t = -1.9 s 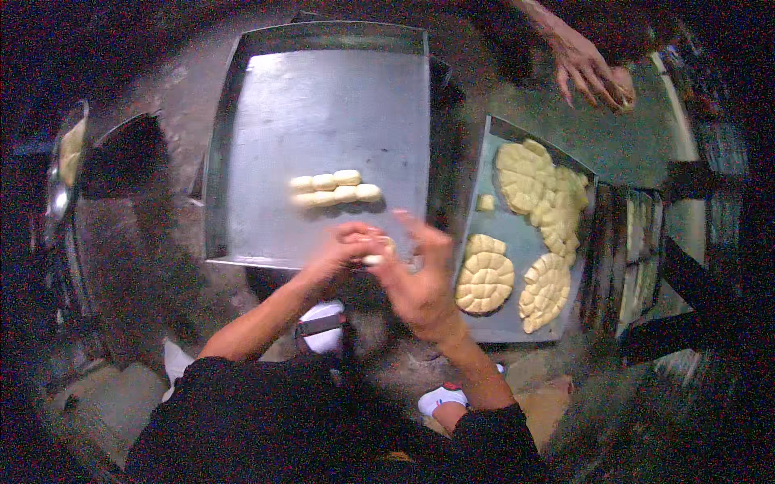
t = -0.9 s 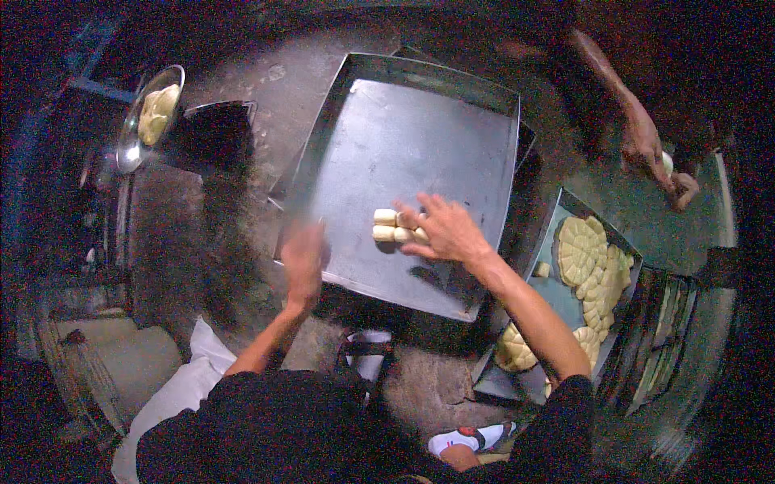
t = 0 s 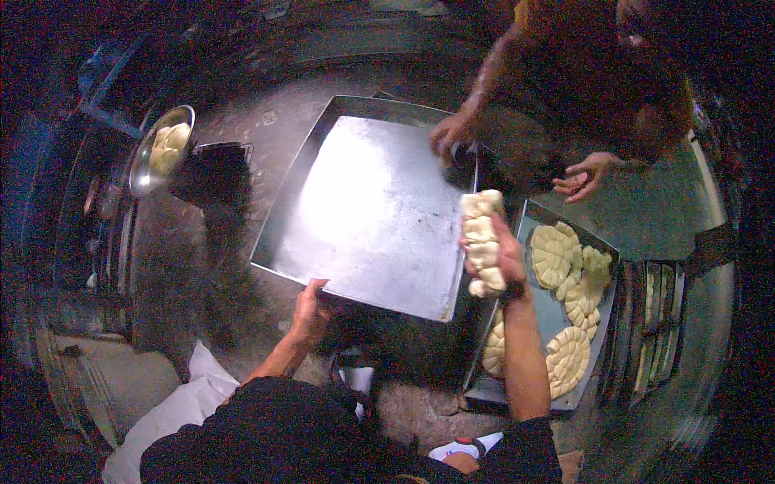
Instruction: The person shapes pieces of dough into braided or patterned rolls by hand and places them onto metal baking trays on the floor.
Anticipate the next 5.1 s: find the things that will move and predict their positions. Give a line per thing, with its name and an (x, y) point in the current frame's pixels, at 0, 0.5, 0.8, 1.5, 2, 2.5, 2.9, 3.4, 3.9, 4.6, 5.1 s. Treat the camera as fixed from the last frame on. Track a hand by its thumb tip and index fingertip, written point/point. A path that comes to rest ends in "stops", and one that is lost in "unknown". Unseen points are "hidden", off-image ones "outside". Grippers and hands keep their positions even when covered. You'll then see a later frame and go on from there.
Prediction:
large metal baking tray: (369, 206) (360, 188) (289, 136) (356, 154) (398, 185) (403, 200) (413, 198) (394, 199) (392, 193) (394, 198) (402, 200)
double row of joined dough rolls: (483, 242) (527, 286) (500, 291) (512, 285) (523, 285) (504, 277) (385, 218) (363, 208) (323, 194) (318, 185) (318, 185)
left hand: (321, 275)/(332, 286) (267, 263)/(277, 260) (216, 225)/(230, 221) (250, 219)/(258, 221) (323, 239)/(333, 241) (338, 258)/(343, 260) (347, 261)/(346, 275) (324, 245)/(324, 252) (322, 250)/(324, 260) (319, 251)/(310, 245) (304, 243)/(294, 230)
right hand: (494, 213)/(465, 218) (534, 262)/(516, 259) (507, 269)/(493, 270) (518, 264)/(501, 268) (534, 263)/(515, 261) (514, 254)/(495, 250) (398, 192)/(392, 200) (373, 182)/(369, 189) (336, 169)/(349, 173) (467, 194)/(492, 190) (475, 219)/(484, 216)

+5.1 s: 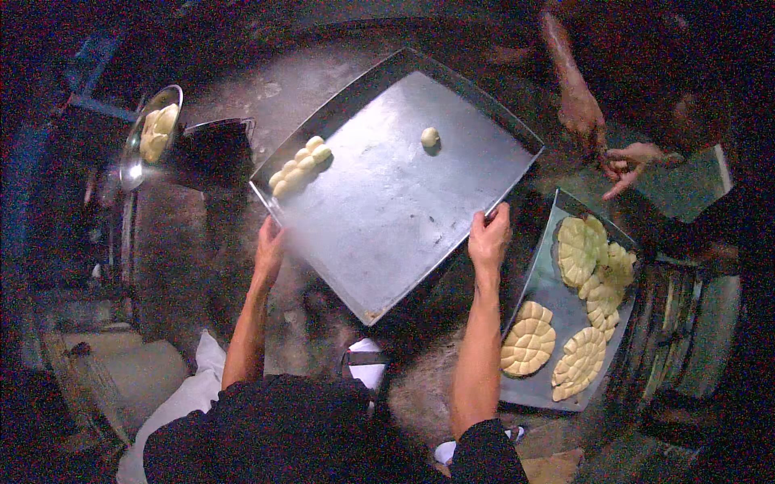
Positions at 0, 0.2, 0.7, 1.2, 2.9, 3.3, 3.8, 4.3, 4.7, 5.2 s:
double row of joined dough rolls: (300, 167) (300, 167) (310, 154) (295, 169) stops
small dough piece: hidden hidden (549, 311) (538, 312) (432, 300) (428, 318) (398, 314) (377, 235) (381, 238) (385, 241)
left hand: (289, 226)/(280, 211) (297, 213)/(275, 197) (315, 155)/(318, 137) (374, 187)/(371, 147) (424, 286)/(432, 295) (428, 310)/(440, 305) (402, 296)/(410, 283) (341, 227)/(339, 200) (398, 276)/(396, 238) (423, 303)/(429, 266)
right hand: (476, 211)/(487, 207) (485, 213)/(494, 220) (563, 294)/(563, 293) (534, 312)/(543, 307) (440, 309)/(444, 284) (433, 327)/(436, 313) (397, 346)/(392, 321) (382, 253)/(382, 226) (559, 273)/(563, 263) (528, 295)/(532, 278)

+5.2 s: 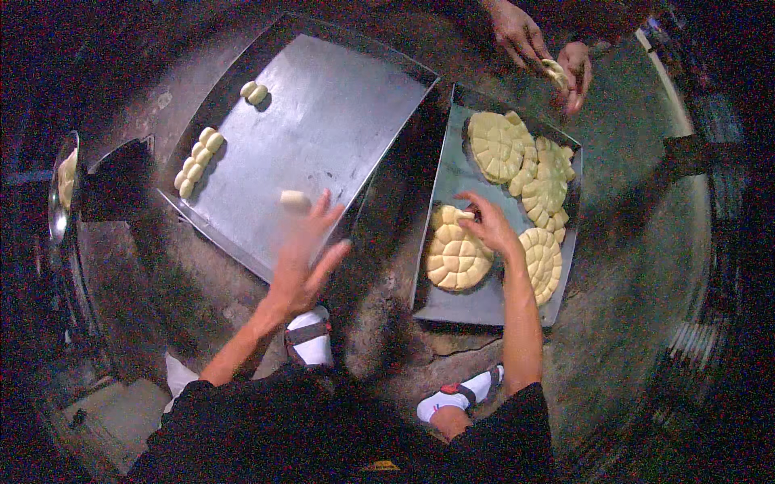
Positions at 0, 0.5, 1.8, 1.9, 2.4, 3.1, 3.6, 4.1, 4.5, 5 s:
small dough piece: (465, 215) (360, 236) (326, 267) (325, 267) (282, 223) (270, 200) (259, 200) stops
small dough piece: hidden hidden hidden hidden hidden hidden hidden (452, 216) (459, 202) (353, 247)
left hand: (341, 246)/(336, 207) (342, 230)/(371, 245) (343, 282)/(347, 245) (342, 274)/(341, 240) (274, 206)/(286, 190) (228, 191)/(225, 174) (261, 213)/(260, 173) (445, 262)/(446, 232) (437, 218)/(444, 232) (357, 246)/(355, 234)
right hand: (463, 220)/(462, 201) (383, 249)/(367, 232) (334, 274)/(337, 256) (332, 270)/(332, 253) (302, 231)/(291, 206) (282, 206)/(266, 181) (415, 166)/(421, 163) (451, 221)/(451, 200) (471, 216)/(476, 198) (377, 255)/(386, 254)

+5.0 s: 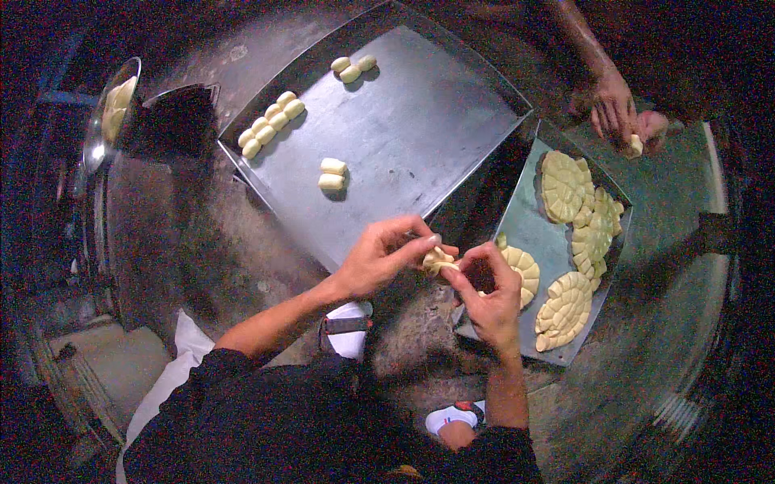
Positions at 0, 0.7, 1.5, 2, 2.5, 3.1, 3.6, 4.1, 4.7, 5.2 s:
small dough piece: (438, 260) (429, 265) (354, 226) (351, 181) (354, 186) stops
small dough piece: hidden hidden hidden hidden (504, 248) (435, 251) (412, 270) (422, 256) (388, 249) (361, 167)
left hand: (438, 258)/(435, 245) (426, 248)/(440, 249) (353, 206)/(367, 193) (327, 193)/(345, 157) (351, 196)/(346, 139) (420, 233)/(434, 245) (419, 284)/(421, 259) (411, 246)/(424, 248) (398, 251)/(402, 239) (337, 174)/(337, 157)
right hand: (450, 270)/(458, 270) (436, 286)/(436, 263) (368, 242)/(362, 214) (350, 186)/(353, 166) (506, 239)/(511, 231) (435, 274)/(442, 251) (424, 273)/(427, 266) (431, 260)/(436, 248) (408, 265)/(401, 245) (365, 166)/(363, 155)

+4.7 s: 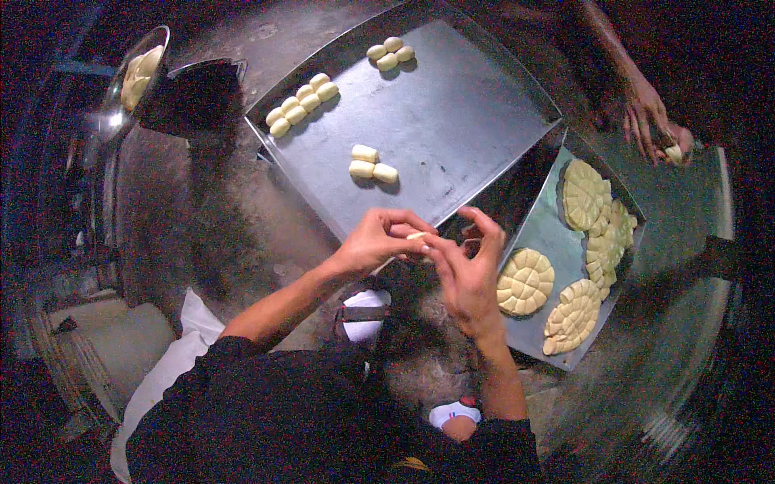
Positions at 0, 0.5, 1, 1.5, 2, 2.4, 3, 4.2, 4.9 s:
small dough piece: (418, 238) (392, 155) stops
small dough piece: hidden hidden hidden (545, 275) (566, 268) (584, 264) (484, 254) (454, 257) (404, 180)
left hand: (426, 242)/(429, 230) (368, 160)/(368, 143) (368, 183)/(382, 147) (504, 289)/(527, 265) (521, 307)/(534, 276) (552, 254)/(553, 271) (485, 253)/(477, 239) (461, 267)/(465, 247) (381, 177)/(402, 134)
right hand: (437, 256)/(432, 236) (395, 154)/(393, 143) (489, 173)/(491, 162) (535, 278)/(547, 271) (565, 271)/(571, 263) (589, 272)/(598, 259) (492, 262)/(500, 255) (465, 263)/(470, 251) (409, 182)/(406, 162)

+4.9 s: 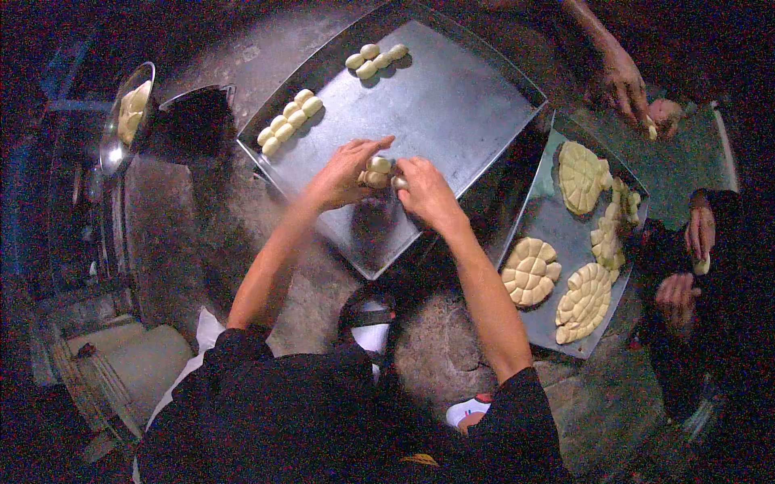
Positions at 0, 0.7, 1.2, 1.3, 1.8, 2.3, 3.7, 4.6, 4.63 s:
small dough piece: hidden hidden (597, 263) (579, 249) (467, 243) (461, 240) (403, 162) hidden hidden
left hand: (376, 182)/(390, 139) (422, 201)/(429, 155) (491, 284)/(499, 264) (497, 272)/(502, 266) (462, 231)/(466, 226) (456, 233)/(454, 230) (373, 156)/(371, 165) (433, 217)/(434, 168) (442, 224)/(445, 176)
right hand: (403, 184)/(399, 166) (568, 257)/(573, 258) (591, 265)/(606, 257) (579, 255)/(589, 243) (466, 269)/(475, 257) (480, 262)/(489, 236) (404, 162)/(404, 148) (542, 254)/(552, 250) (541, 256)/(552, 250)

